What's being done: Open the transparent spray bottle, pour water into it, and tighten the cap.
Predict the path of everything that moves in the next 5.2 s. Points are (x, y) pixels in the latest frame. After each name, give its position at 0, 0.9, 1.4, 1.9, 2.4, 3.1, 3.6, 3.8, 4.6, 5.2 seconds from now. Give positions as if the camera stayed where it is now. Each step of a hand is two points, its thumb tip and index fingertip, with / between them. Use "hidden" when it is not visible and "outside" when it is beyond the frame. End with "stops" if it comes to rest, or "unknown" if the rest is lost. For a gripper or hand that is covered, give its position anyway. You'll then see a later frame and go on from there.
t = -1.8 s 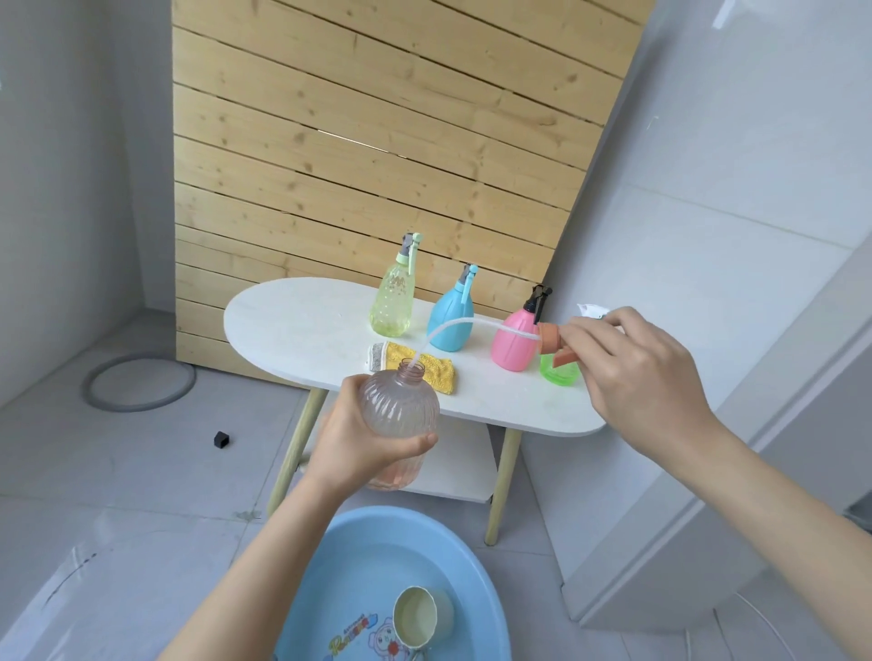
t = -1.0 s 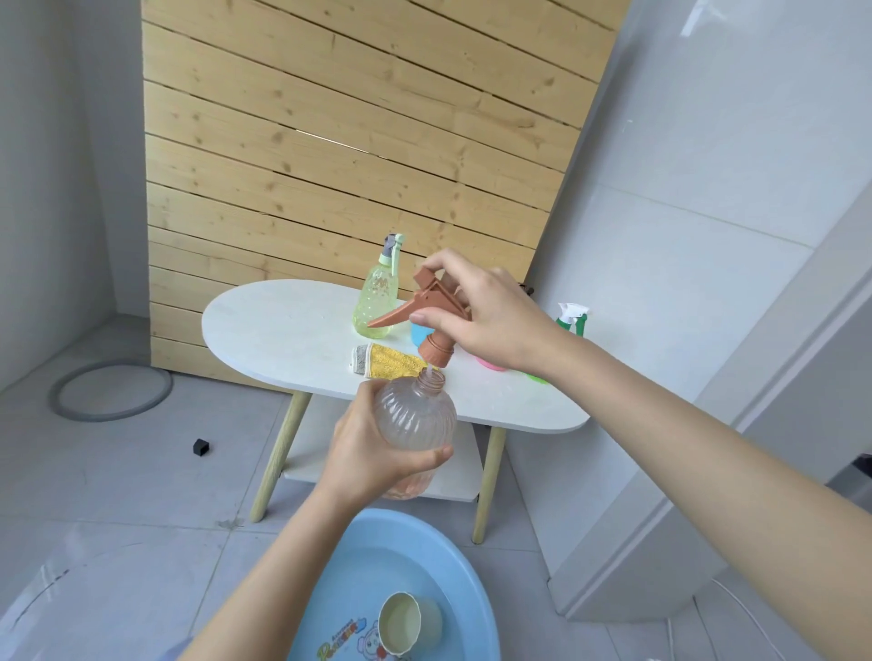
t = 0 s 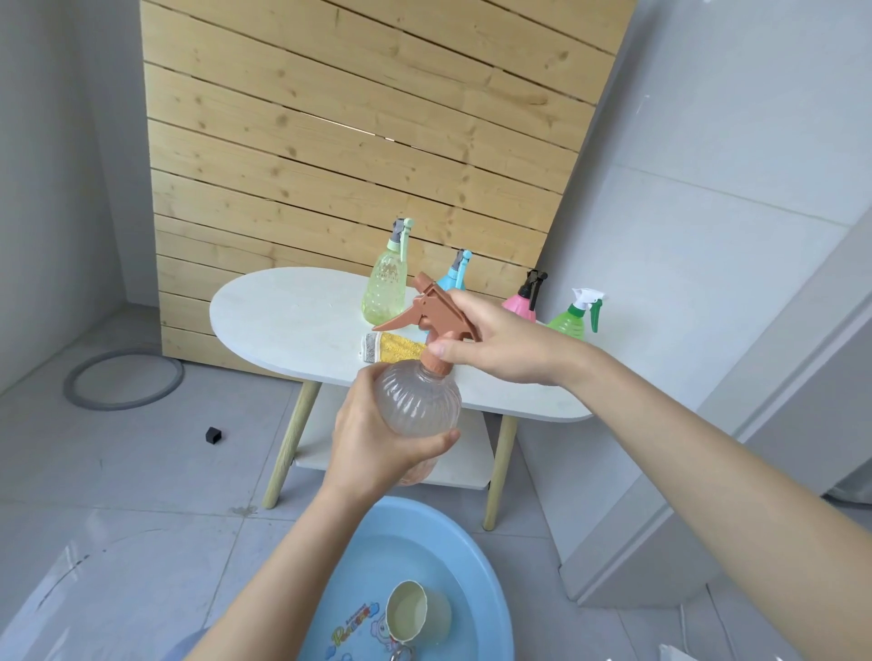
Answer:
transparent ribbed bottle: (417, 412) (415, 411) (407, 402) (401, 400) (395, 399) (406, 401) stops
brown spray trigger cap: (436, 315) (439, 322) (436, 313) (425, 307) (405, 305) (433, 320) stops
left hand: (456, 434)/(400, 365) (456, 437)/(396, 368) (450, 420)/(387, 358) (447, 415)/(380, 356) (438, 412)/(373, 356) (452, 416)/(383, 354) (446, 416)/(381, 357) stops
right hand: (428, 346)/(418, 319) (424, 369)/(444, 352) (399, 345)/(426, 350) (383, 333)/(417, 339) (402, 349)/(406, 304) (383, 352)/(418, 271) (394, 354)/(425, 263) (388, 352)/(400, 280) (405, 357)/(385, 312) (410, 356)/(388, 323)

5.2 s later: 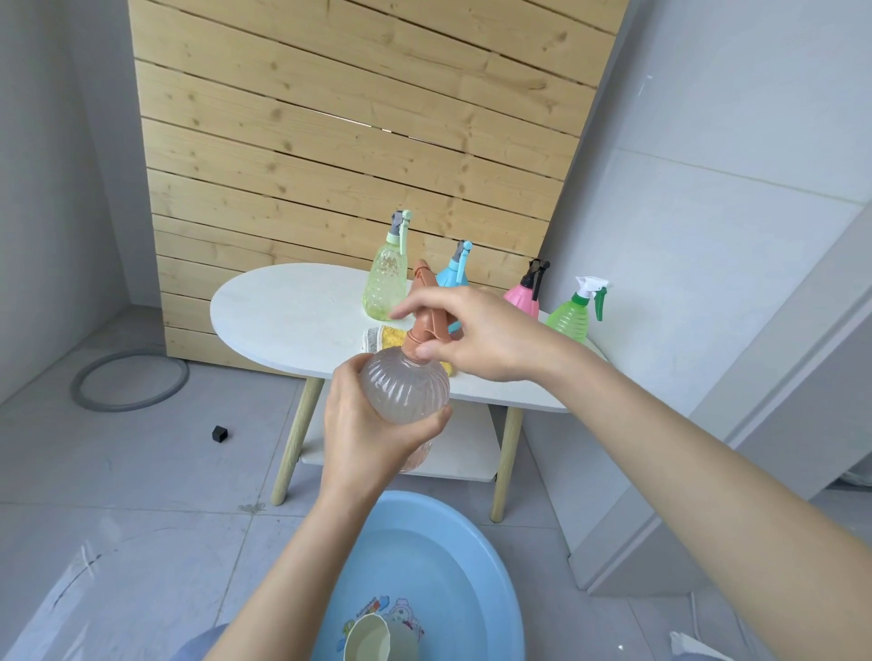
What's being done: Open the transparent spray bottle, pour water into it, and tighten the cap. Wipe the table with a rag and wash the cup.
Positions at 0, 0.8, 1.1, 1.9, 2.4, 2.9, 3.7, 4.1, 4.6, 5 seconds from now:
transparent ribbed bottle: (406, 393) (409, 394) (412, 394) (339, 305) (314, 279) stops
brown spray trigger cap: (428, 309) (430, 306) (433, 302) (349, 215) (318, 219) (319, 234) (324, 226) stops
yellow rag with gray cuff: (391, 338) (391, 338) (391, 338) (391, 338) (391, 338) (391, 338) (388, 329) (354, 322) (262, 308) (392, 322)
left hand: (446, 408)/(382, 355) (456, 412)/(382, 353) (466, 417)/(389, 345) (360, 327)/(328, 271) (328, 293)/(304, 253) (324, 293)/(308, 261) (298, 334)/(286, 307) (245, 321)/(239, 341) (236, 320)/(219, 306) (330, 347)/(322, 346)
right hand: (411, 350)/(388, 317) (404, 342)/(397, 318) (400, 323)/(394, 285) (317, 226)/(313, 197) (304, 215)/(293, 201) (316, 220)/(307, 214) (387, 357)/(385, 331) (347, 333)/(344, 313) (259, 324)/(251, 312) (394, 335)/(387, 318)

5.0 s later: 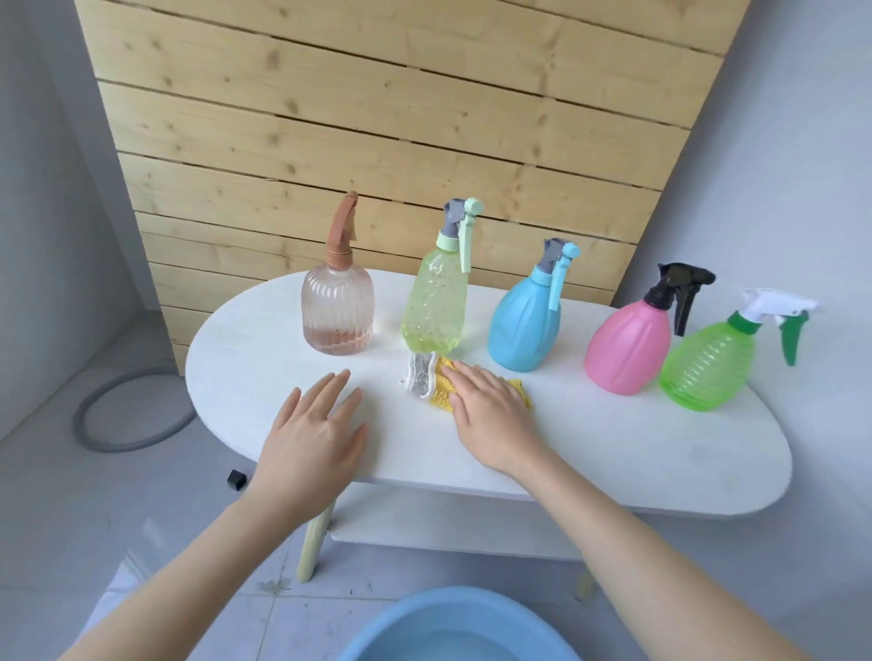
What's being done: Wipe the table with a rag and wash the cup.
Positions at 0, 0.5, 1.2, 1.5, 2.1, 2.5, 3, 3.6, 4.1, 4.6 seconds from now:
yellow rag with gray cuff: (454, 384) (577, 384) (659, 427) (515, 408) (733, 436) (579, 424) (428, 389) (437, 411) (436, 419) (436, 419)
left hand: (358, 427)/(349, 412) (427, 427)/(405, 415) (421, 433)/(406, 417) (440, 429)/(409, 415) (557, 453)/(514, 441) (552, 447)/(524, 420) (376, 438)/(351, 407) (426, 448)/(396, 384) outside/(393, 623) outside
right hand: (453, 391)/(441, 361) (576, 385)/(585, 379) (658, 446)/(670, 449) (515, 436)/(520, 409) (745, 457)/(742, 437) (581, 461)/(572, 421) (428, 399)/(413, 363) (470, 443)/(457, 401) outside outside

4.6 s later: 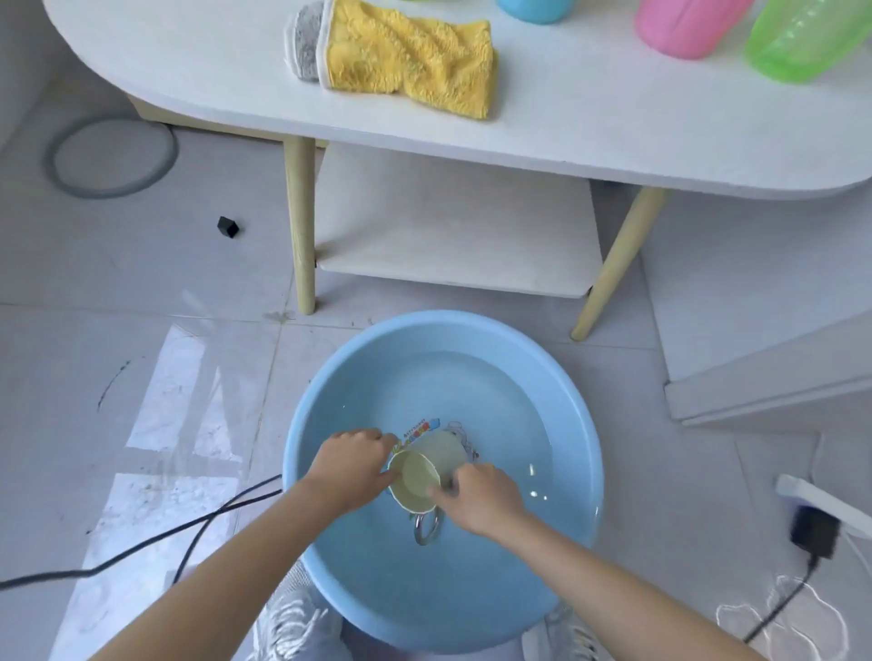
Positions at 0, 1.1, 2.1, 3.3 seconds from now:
cream cup with handle: (426, 472) (444, 417) (480, 435) (846, 11)
left hand: (401, 457)/(397, 427) (409, 451)/(416, 372) (480, 459)/(422, 356) outside/(730, 76)
right hand: (429, 487)/(466, 505) (489, 445)/(486, 446) (518, 430)/(529, 374) (845, 51)/(829, 54)

